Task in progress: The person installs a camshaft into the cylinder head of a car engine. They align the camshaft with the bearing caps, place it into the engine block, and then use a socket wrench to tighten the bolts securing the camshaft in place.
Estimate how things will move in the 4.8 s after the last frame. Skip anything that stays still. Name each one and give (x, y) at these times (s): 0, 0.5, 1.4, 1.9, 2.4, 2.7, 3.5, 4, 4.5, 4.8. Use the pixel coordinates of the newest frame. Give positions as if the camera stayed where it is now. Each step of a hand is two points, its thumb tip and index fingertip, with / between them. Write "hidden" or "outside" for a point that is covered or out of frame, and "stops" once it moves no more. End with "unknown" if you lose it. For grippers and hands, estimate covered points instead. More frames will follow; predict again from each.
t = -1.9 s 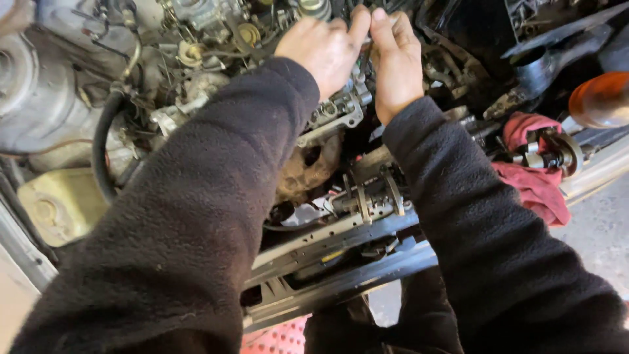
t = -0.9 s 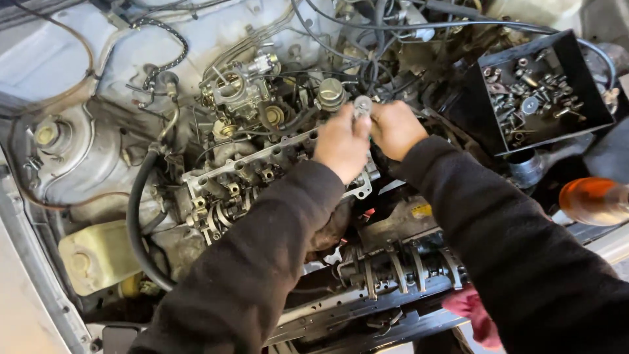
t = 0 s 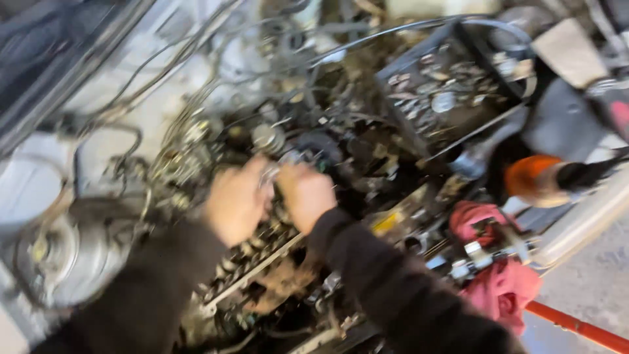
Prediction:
ratchet socket wrench with extension: (269, 175) (266, 169) (285, 176) (289, 174) (295, 181) (296, 181) (274, 192) (286, 183) (341, 186) (271, 211)
left hand: (271, 184)/(273, 175) (270, 183)/(256, 172) (279, 189)/(275, 184) (282, 183)/(274, 174) (279, 178)/(278, 171) (280, 174)/(278, 171) (278, 205)/(268, 188) (266, 173)/(261, 175) (334, 207)/(325, 181) (266, 243)/(249, 232)
right hand: (283, 185)/(282, 180) (270, 170)/(271, 167) (286, 166)/(285, 171) (290, 162)/(290, 169) (288, 162)/(289, 168) (287, 161)/(287, 168) (288, 197)/(273, 189) (289, 198)/(281, 191) stops

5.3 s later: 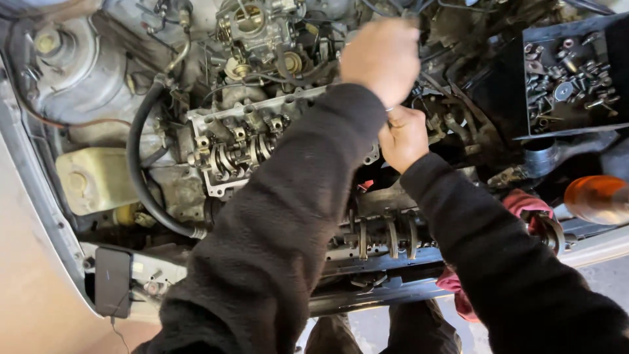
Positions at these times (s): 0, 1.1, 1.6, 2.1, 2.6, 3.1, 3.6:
ratchet socket wrench with extension: (390, 108) (399, 155) (429, 141) (427, 140) (433, 135) (421, 118) hidden
left hand: (407, 52)/(405, 52) (394, 146)/(371, 141) (425, 136)/(401, 123) (418, 140)/(401, 137) (419, 136)/(400, 124) (402, 128)/(403, 109) (350, 69)/(346, 41)
right hand: (371, 115)/(368, 108) (343, 135)/(345, 119) (341, 148)/(345, 130) (331, 147)/(336, 127) (337, 145)/(342, 124) (338, 144)/(341, 122) (343, 137)/(343, 106)

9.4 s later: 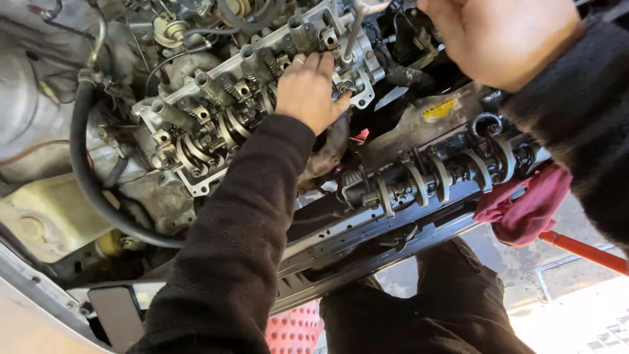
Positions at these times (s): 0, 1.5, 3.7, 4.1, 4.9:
ratchet socket wrench with extension: (366, 10) (374, 23) hidden hidden hidden
left hand: (347, 95)/(324, 61) (353, 101)/(336, 67) (242, 139)/(212, 117) (242, 142)/(208, 110) (229, 158)/(195, 113)
right hand: (435, 5)/(442, 3) (389, 23)/(385, 11) unknown

